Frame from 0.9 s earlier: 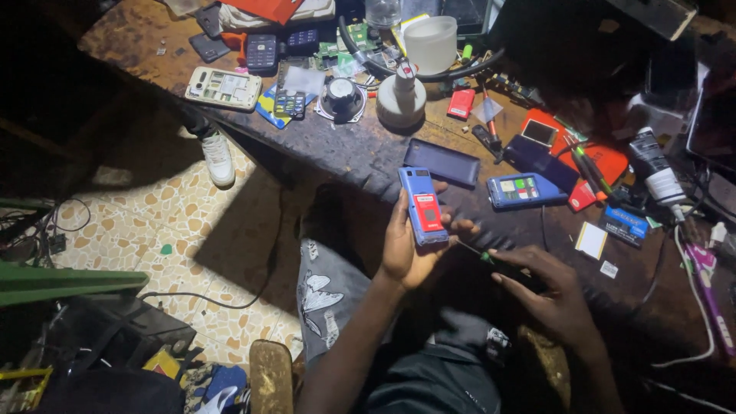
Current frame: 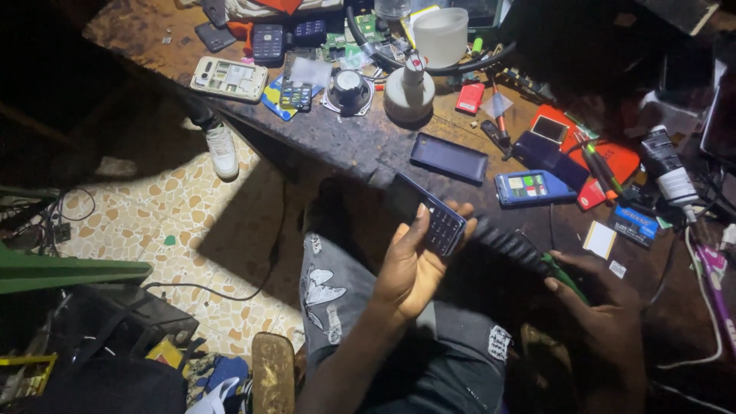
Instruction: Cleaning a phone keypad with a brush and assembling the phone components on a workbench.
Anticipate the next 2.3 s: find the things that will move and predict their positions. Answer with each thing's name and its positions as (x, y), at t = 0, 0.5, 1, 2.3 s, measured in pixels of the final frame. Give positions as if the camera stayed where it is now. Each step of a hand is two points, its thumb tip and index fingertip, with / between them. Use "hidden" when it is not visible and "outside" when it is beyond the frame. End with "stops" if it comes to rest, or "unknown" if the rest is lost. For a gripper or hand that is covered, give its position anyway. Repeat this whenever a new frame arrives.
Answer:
blue keypad phone with red battery: (427, 215) (431, 220) (437, 225) (430, 200)
green-handled tool: (560, 275) (558, 277) (558, 277) (501, 263)
left hand: (421, 208)/(444, 210) (426, 214)/(452, 206) (430, 221)/(454, 212) (417, 184)/(462, 179)
right hand: (550, 283)/(555, 258) (549, 286)/(554, 260) (548, 285)/(552, 262) (490, 276)/(487, 253)

